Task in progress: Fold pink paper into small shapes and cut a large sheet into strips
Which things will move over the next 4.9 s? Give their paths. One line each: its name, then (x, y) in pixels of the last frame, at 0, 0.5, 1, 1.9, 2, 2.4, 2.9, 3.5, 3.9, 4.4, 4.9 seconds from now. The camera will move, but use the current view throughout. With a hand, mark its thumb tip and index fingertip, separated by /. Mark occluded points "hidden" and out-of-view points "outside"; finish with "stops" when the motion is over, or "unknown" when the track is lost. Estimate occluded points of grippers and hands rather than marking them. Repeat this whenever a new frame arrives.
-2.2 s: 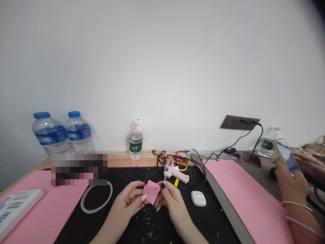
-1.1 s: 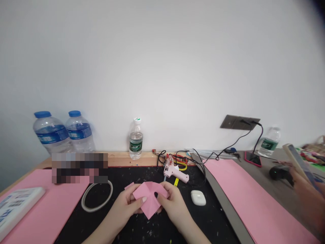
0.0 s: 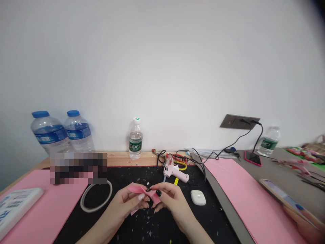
small pink origami paper: (147, 194) (148, 197) (150, 195) (150, 197) (149, 200) (150, 207) (149, 214) (149, 197) (151, 185) (148, 187) (147, 192)
left hand: (146, 193)/(148, 190) (147, 203)/(150, 188) (147, 200)/(152, 191) (144, 193)/(145, 194) (142, 193)/(145, 191) (145, 198)/(146, 198) (147, 203)/(148, 209) (141, 189)/(142, 188) (140, 187)/(141, 188) (141, 191)/(138, 181) (147, 203)/(151, 200)
right hand: (157, 192)/(151, 191) (156, 197)/(153, 205) (157, 195)/(157, 197) (161, 189)/(157, 191) (161, 190)/(156, 189) (158, 197)/(160, 198) (156, 199)/(159, 206) (161, 194)/(159, 177) (156, 191)/(157, 199) (159, 187)/(161, 193) (159, 188)/(160, 193)

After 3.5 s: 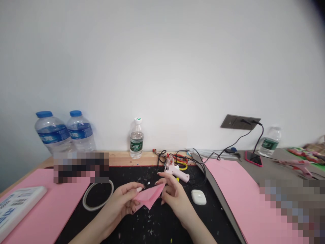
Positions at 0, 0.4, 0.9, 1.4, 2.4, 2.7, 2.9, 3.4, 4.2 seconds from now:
small pink origami paper: (150, 196) (152, 184) (149, 186) (148, 191) (150, 187) (150, 192) (149, 193) (149, 198) (150, 195)
left hand: (142, 188)/(143, 187) (141, 186)/(142, 187) (143, 190)/(139, 180) (148, 202)/(152, 199) (143, 192)/(150, 185) (142, 192)/(146, 181) (143, 193)/(147, 184) (142, 200)/(147, 189) (148, 191)/(146, 203)
right hand: (161, 194)/(160, 176) (157, 190)/(158, 198) (160, 186)/(162, 192) (160, 187)/(161, 193) (160, 185)/(159, 198) (158, 188)/(157, 203) (157, 189)/(158, 203) (154, 198)/(159, 212) (153, 195)/(153, 210)

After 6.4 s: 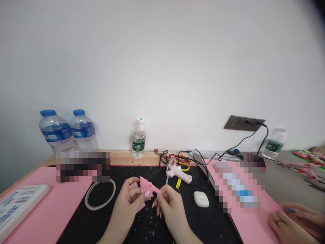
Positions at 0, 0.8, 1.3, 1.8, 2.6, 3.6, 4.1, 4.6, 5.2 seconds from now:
small pink origami paper: (149, 188) (149, 189) (152, 201) (154, 202) (152, 211) (149, 208) (151, 206) (151, 200) (150, 202)
left hand: (148, 190)/(144, 184) (150, 192)/(152, 193) (152, 200)/(153, 194) (154, 200)/(150, 209) (155, 206)/(151, 213) (154, 209)/(151, 220) (154, 204)/(152, 214) (152, 194)/(150, 207) (154, 194)/(153, 206)
right hand: (156, 192)/(158, 200) (156, 193)/(155, 191) (153, 197)/(155, 200) (154, 194)/(158, 201) (155, 196)/(158, 204) (153, 203)/(154, 209) (154, 197)/(159, 208) (157, 197)/(157, 199) (155, 210)/(154, 204)

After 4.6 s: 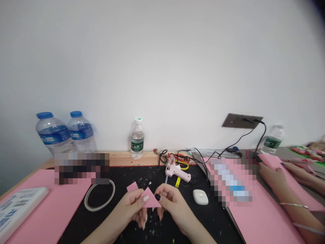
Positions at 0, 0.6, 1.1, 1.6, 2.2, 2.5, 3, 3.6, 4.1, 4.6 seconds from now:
small pink origami paper: (149, 200) (149, 201) (150, 205) (152, 206) (150, 206) (151, 207) (150, 208) (150, 213) (150, 214) (149, 207)
left hand: (150, 194)/(148, 206) (152, 194)/(152, 205) (153, 202)/(153, 205) (154, 200)/(155, 207) (155, 209)/(156, 209) (155, 210)/(154, 210) (154, 211)/(150, 211) (154, 214)/(151, 215) (156, 217)/(151, 216) (158, 208)/(155, 212)
right hand: (156, 196)/(156, 198) (153, 209)/(152, 203) (154, 200)/(158, 203) (154, 199)/(160, 203) (153, 200)/(161, 204) (153, 201)/(160, 202) (153, 201)/(157, 205) (155, 204)/(159, 210) (155, 205)/(159, 211) (154, 197)/(160, 206)

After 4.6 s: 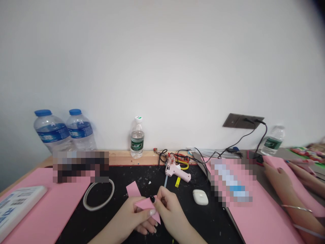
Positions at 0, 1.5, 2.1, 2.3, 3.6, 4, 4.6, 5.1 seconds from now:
small pink origami paper: (149, 207) (149, 206) (148, 195) (151, 202) (150, 196) (149, 196) (145, 194) (147, 193)
left hand: (158, 208)/(155, 212) (155, 209)/(152, 214) (149, 196)/(150, 194) (150, 200)/(152, 193) (152, 195)/(152, 198) (152, 194)/(150, 201) (151, 195)/(152, 191) (152, 198)/(151, 194)
right hand: (154, 196)/(160, 207) (155, 198)/(161, 210) (154, 199)/(157, 210) (155, 196)/(156, 200) (160, 195)/(157, 194) (160, 198)/(153, 196) (156, 199)/(147, 197) (162, 195)/(161, 182)

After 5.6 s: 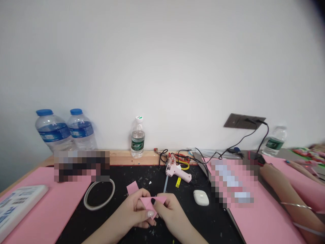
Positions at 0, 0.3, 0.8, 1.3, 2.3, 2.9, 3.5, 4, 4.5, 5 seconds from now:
left hand: (158, 211)/(152, 203) (159, 214)/(153, 205) (158, 221)/(152, 203) (157, 212)/(152, 194) (150, 194)/(149, 186) (156, 202)/(152, 191) (156, 203)/(152, 191) (156, 206)/(152, 192) (155, 207)/(151, 193) (155, 204)/(151, 191)
right hand: (153, 201)/(158, 216) (153, 199)/(158, 217) (153, 202)/(161, 217) (154, 196)/(160, 213) (151, 205)/(150, 206) (157, 199)/(157, 203) (154, 202)/(159, 204) (152, 199)/(159, 203) (152, 200)/(159, 204) (155, 198)/(160, 211)

